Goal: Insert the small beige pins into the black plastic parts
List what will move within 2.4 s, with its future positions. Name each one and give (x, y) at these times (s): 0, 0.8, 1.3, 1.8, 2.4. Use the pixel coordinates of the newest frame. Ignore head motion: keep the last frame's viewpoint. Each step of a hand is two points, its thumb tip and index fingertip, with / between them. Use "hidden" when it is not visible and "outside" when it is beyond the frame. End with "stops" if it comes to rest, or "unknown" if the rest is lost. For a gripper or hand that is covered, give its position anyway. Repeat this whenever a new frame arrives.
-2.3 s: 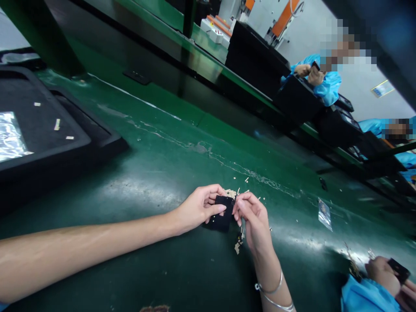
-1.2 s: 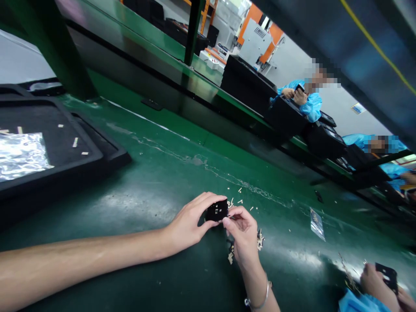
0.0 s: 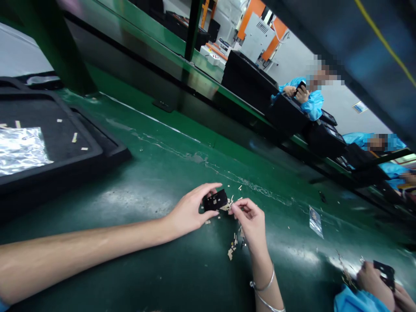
black plastic part: (214, 200) (227, 146) (227, 146) (227, 146) (238, 149)
left hand: (216, 210)/(222, 188) (215, 152)/(217, 139) (208, 184)/(216, 184) (209, 193)/(216, 192) (237, 155)/(237, 150)
right hand: (233, 205)/(233, 208) (213, 225)/(209, 221) (213, 225)/(211, 225) (214, 223)/(211, 221) (215, 227)/(210, 227)

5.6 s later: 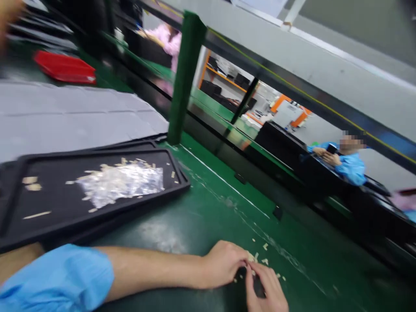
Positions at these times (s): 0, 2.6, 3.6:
left hand: (244, 265)/(249, 270) (247, 259)/(251, 265) (239, 271)/(235, 274)

